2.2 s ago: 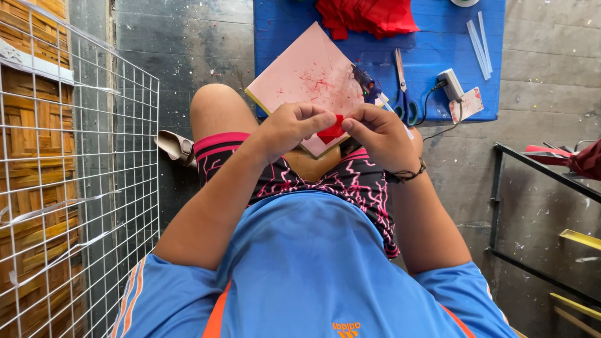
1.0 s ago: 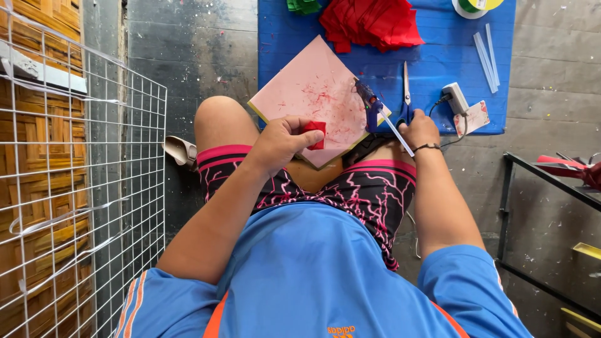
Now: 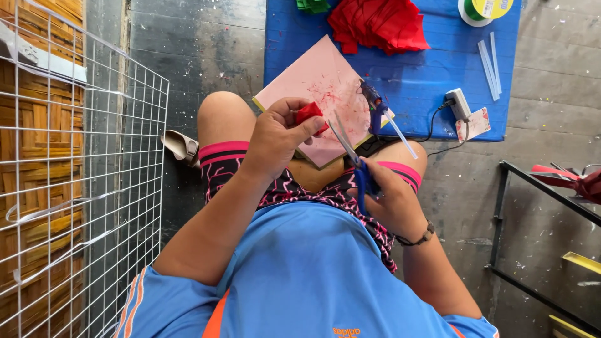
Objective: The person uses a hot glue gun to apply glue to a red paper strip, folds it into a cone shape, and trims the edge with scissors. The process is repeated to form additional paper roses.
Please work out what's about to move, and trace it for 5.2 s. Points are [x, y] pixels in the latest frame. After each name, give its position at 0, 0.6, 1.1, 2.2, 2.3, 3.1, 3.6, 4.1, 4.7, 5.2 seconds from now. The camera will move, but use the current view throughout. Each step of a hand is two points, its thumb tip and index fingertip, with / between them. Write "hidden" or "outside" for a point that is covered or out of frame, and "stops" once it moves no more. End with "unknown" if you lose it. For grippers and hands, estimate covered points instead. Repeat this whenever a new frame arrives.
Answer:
folded red petal: [311, 117] [314, 119] [313, 119] [314, 119] [314, 119] [328, 133] stops
blue-handled scissors: [357, 161] [354, 165] [357, 167] [357, 168] [362, 164] [345, 160] stops
left hand: [322, 119]/[311, 108] [326, 120]/[314, 109] [325, 121]/[313, 109] [327, 121]/[316, 109] [325, 120]/[315, 108] [338, 141]/[327, 116] stops
right hand: [348, 193]/[358, 157] [349, 196]/[358, 166] [347, 198]/[358, 163] [348, 196]/[356, 170] [352, 196]/[361, 169] [341, 199]/[337, 165] stops

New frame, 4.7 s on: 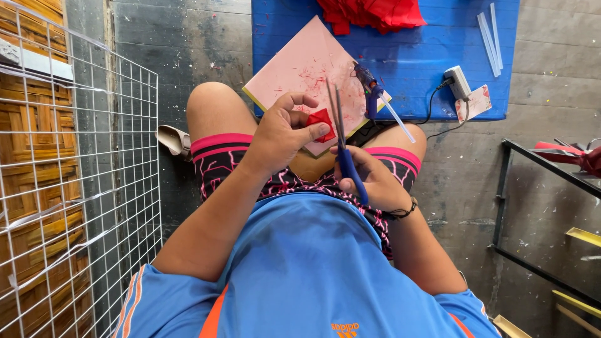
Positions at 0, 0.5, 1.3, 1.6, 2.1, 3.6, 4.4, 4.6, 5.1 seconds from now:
folded red petal: [321, 124] [320, 124] [316, 120] [316, 119] [309, 109] hidden hidden hidden hidden
blue-handled scissors: [342, 146] [341, 147] [357, 141] [407, 134] [493, 94] [407, 85] stops
blue hot glue gun: [368, 85] [368, 85] [368, 85] [368, 85] [368, 85] [368, 85] [368, 85] [368, 85] [383, 80]
red paper strip: hidden hidden hidden hidden hidden hidden hidden [317, 43] [298, 91]
left hand: [330, 129]/[317, 106] [329, 130]/[316, 105] [326, 124]/[317, 101] [324, 123]/[317, 100] [316, 112]/[312, 97] [341, 8]/[346, 4] [361, 13]/[357, 10] [315, 62]/[315, 53] [299, 108]/[298, 101]
right hand: [335, 185]/[331, 153] [336, 186]/[328, 155] [342, 173]/[344, 150] [365, 173]/[378, 135] [457, 103]/[470, 101] [394, 141]/[425, 134] [398, 138]/[428, 134] [392, 143]/[425, 129] [374, 89]/[382, 88]

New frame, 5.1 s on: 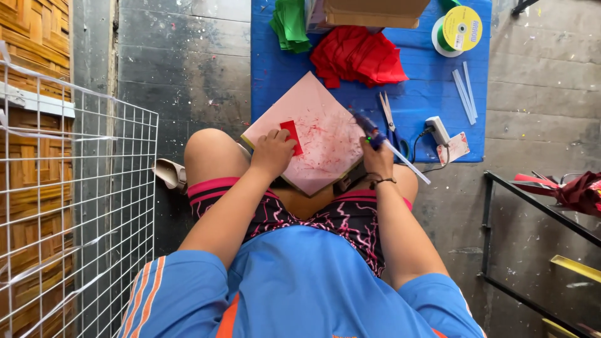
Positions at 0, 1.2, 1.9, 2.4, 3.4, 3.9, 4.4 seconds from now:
blue hot glue gun: [369, 130] [331, 135] [309, 133] [293, 127] stops
red paper strip: [292, 138] [278, 135] stops
left hand: [292, 152]/[292, 146] [357, 163]/[367, 169] [285, 145]/[274, 120] stops
right hand: [362, 136]/[369, 134] [335, 156]/[338, 152] [307, 147]/[312, 149] [294, 138]/[304, 147] [291, 133]/[304, 138] stops

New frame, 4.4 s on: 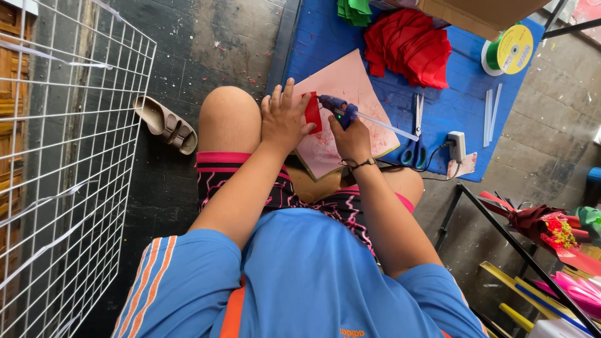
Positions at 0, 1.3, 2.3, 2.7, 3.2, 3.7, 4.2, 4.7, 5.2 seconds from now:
blue hot glue gun: [338, 109] [341, 123] [342, 132] [342, 134] [343, 138] [343, 141] [342, 146] stops
left hand: [312, 123]/[308, 97] [313, 123]/[308, 96] [314, 123]/[309, 95] [314, 122]/[309, 95] [315, 127]/[309, 94] [314, 126]/[309, 94] [314, 126]/[308, 94] [313, 120]/[311, 91] [308, 104]/[306, 102]
right hand: [329, 118]/[339, 125] [332, 132]/[344, 140] [333, 142]/[344, 148] [334, 142]/[345, 149] [336, 145]/[345, 156] [336, 150]/[345, 160] [336, 155]/[347, 154] [336, 156]/[344, 154] [338, 155]/[346, 160]

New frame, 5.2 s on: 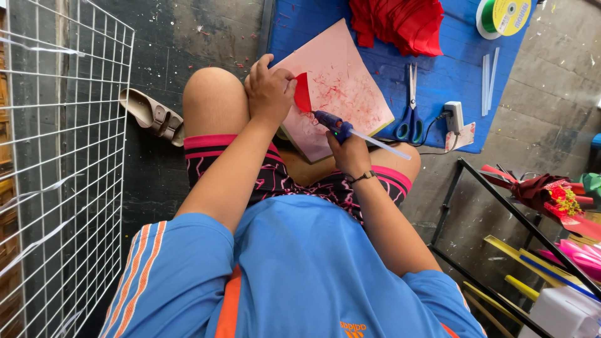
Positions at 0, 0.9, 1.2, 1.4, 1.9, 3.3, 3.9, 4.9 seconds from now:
blue hot glue gun: [333, 125] [375, 94] [373, 96] [377, 99] stops
red paper strip: [302, 93] [288, 85] [292, 89] [305, 95] [309, 113] [305, 98] [308, 100] [311, 101]
left hand: [293, 81]/[291, 79] [291, 71]/[290, 60] [296, 75]/[300, 56] [311, 80]/[316, 59] [322, 101]/[336, 83] [298, 90]/[309, 95] [303, 90]/[313, 96] [304, 95]/[313, 97]
right hand: [328, 133]/[337, 138] [366, 99]/[377, 109] [366, 104]/[378, 112] [364, 115]/[390, 107] [336, 114]/[337, 109] [319, 101]/[318, 98] [322, 105]/[318, 98] [339, 111]/[330, 89]

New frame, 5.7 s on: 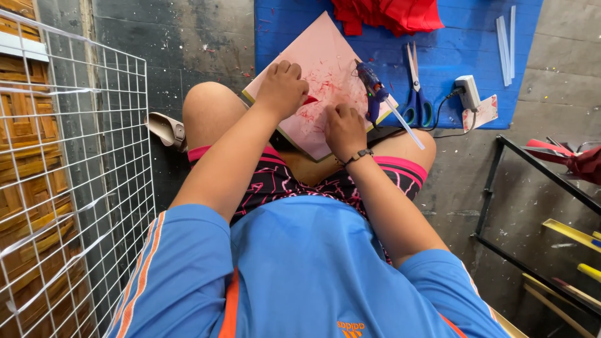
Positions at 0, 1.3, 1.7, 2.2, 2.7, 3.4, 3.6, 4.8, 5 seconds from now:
red paper strip: [309, 100] [320, 107] [320, 107] [320, 109] [322, 108] [326, 108] [325, 105] [330, 106] [333, 110]
left hand: [307, 93]/[302, 93] [317, 114]/[303, 72] [320, 117]/[306, 74] [325, 124]/[305, 77] [327, 125]/[307, 79] [329, 124]/[313, 79] [332, 124]/[315, 80] [327, 118]/[310, 77] [333, 126]/[319, 83]
right hand: [330, 120]/[330, 114] [328, 127]/[332, 119] [332, 123]/[333, 129] [359, 123]/[337, 127] [332, 129]/[334, 128] [357, 120]/[337, 123] [334, 129]/[336, 135] [358, 130]/[347, 123] [338, 140]/[339, 136]

